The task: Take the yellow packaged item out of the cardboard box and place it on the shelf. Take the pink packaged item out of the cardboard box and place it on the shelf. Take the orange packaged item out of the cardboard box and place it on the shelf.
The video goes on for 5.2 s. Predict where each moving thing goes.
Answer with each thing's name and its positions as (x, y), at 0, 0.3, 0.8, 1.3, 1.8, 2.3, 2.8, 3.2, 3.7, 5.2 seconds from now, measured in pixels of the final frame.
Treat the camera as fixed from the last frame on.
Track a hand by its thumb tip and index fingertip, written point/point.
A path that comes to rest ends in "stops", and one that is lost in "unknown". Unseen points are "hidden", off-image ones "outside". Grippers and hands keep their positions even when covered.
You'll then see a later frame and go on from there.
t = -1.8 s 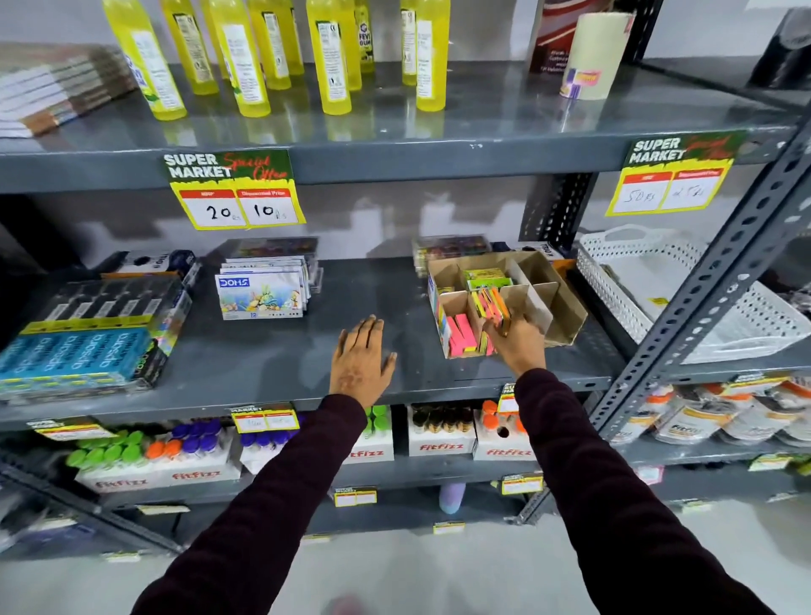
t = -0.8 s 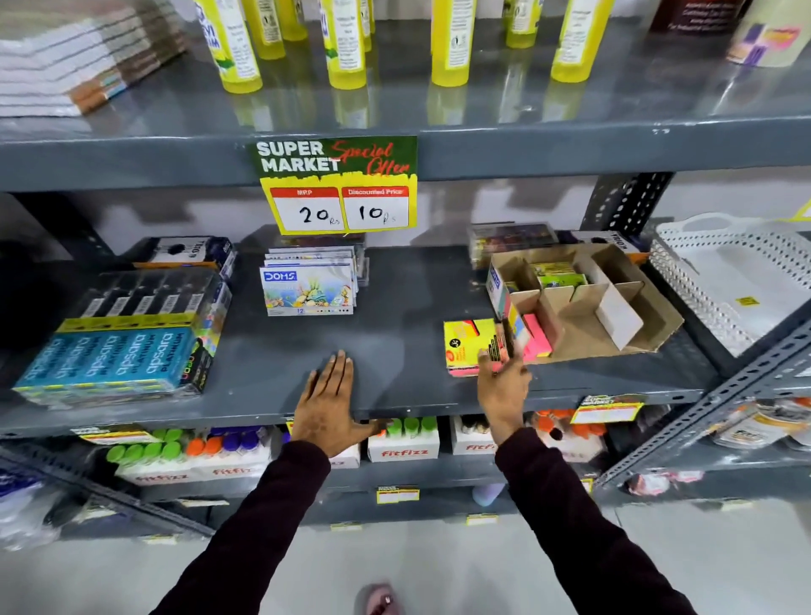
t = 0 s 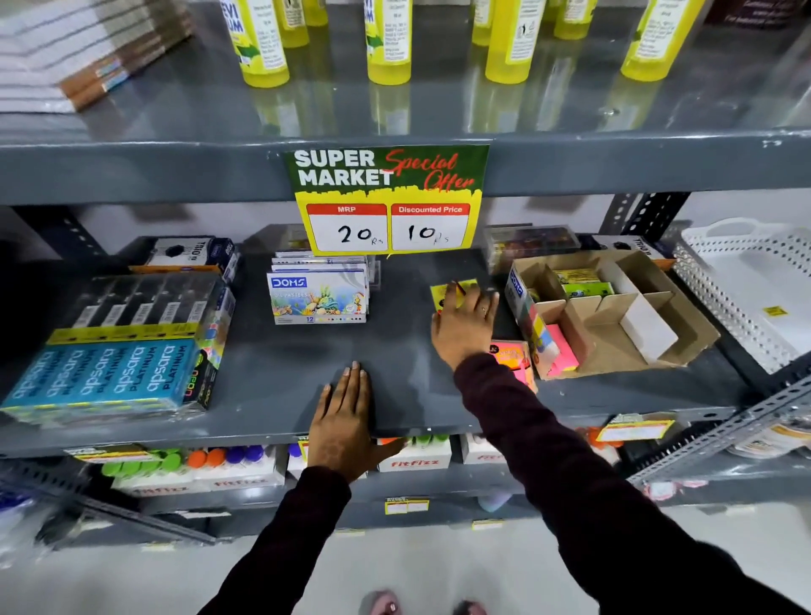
yellow sticky note pack: (454, 295) (460, 304) (465, 310) (465, 310) (465, 310) (465, 310) (465, 310) (465, 310) (465, 310) hidden
pink sticky note pack: (511, 358) (511, 358) (480, 356) (390, 334) (400, 343) (400, 343) (400, 343) (400, 343) hidden hidden
orange sticky note pack: hidden hidden hidden (501, 364) (492, 356) (418, 380) (425, 387) stops
pink sticky note pack: hidden hidden hidden hidden hidden (501, 367) (493, 360) (406, 333) (404, 340) (404, 340)
right hand: (437, 326)/(458, 297) (446, 316)/(466, 299) (458, 369)/(487, 333) (378, 347)/(403, 325) (468, 380)/(504, 350) (403, 427)/(427, 405) (468, 379)/(503, 352) (396, 353)/(424, 322) (429, 355)/(466, 327) (470, 377)/(506, 352)

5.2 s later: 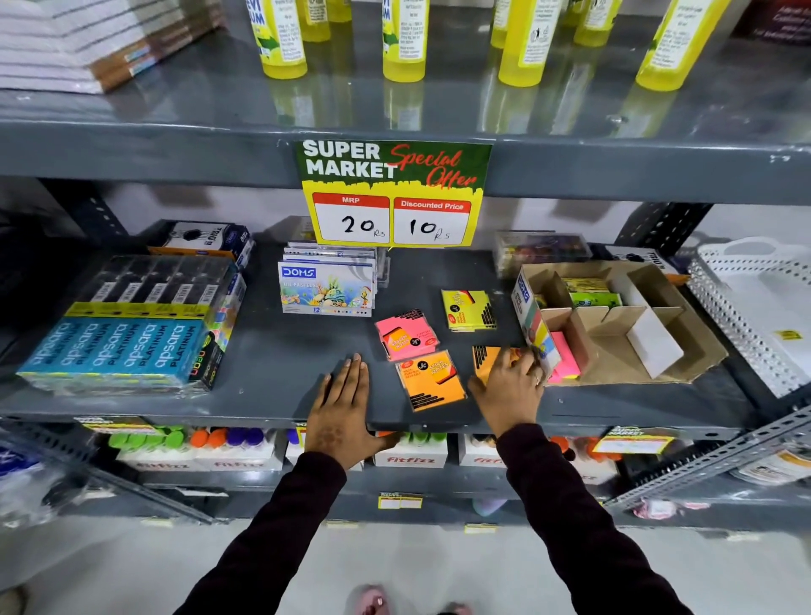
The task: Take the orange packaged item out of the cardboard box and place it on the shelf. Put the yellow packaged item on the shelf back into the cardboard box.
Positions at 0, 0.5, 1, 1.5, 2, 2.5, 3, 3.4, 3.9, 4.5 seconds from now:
yellow sticky note pack: (468, 309) (468, 309) (468, 309) (468, 309) (468, 309) (468, 309) (466, 305) (466, 308) (606, 314) (610, 342)
orange sticky note pack: (494, 363) (423, 373) (433, 378) (482, 349) (615, 329) (603, 345) (610, 356) (610, 356) hidden hidden
left hand: (405, 427)/(357, 373) (396, 443)/(357, 372) (405, 434)/(357, 376) (398, 440)/(359, 374) (401, 432)/(358, 380) (402, 423)/(356, 379) (399, 432)/(360, 377) (394, 438)/(358, 377) (397, 433)/(358, 377) (403, 422)/(358, 378)
right hand: (471, 378)/(509, 356) (402, 415)/(441, 383) (418, 402)/(463, 364) (472, 374)/(533, 331) (590, 339)/(626, 346) (601, 349)/(621, 342) (457, 317)/(487, 303) (445, 328)/(485, 298) (583, 332)/(650, 320) (595, 339)/(613, 326)

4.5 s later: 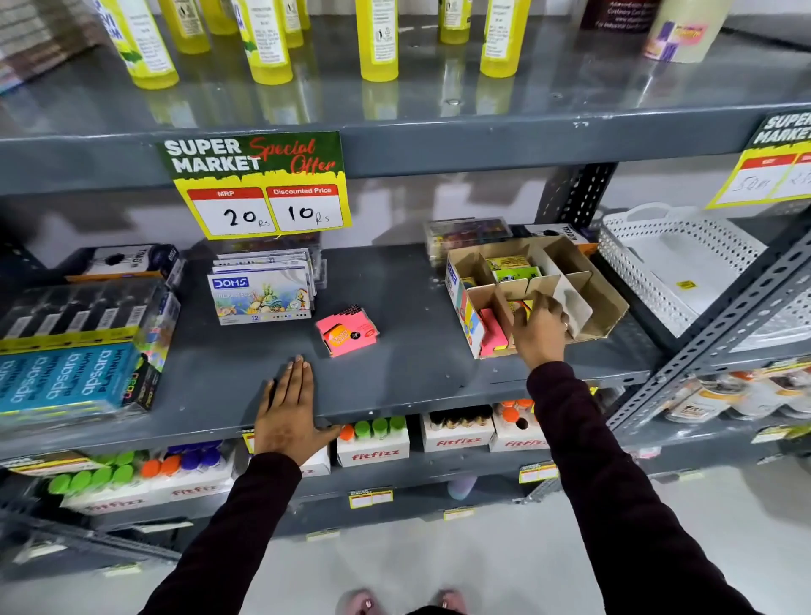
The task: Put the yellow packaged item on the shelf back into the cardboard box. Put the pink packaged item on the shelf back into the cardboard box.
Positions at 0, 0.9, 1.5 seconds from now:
pink sticky note pack: (347, 332) (351, 331) (537, 297)
left hand: (348, 411)/(303, 379) (342, 434)/(303, 372) (348, 427)/(302, 373)
right hand: (514, 308)/(530, 295) (339, 354)/(371, 324) (509, 316)/(550, 299)

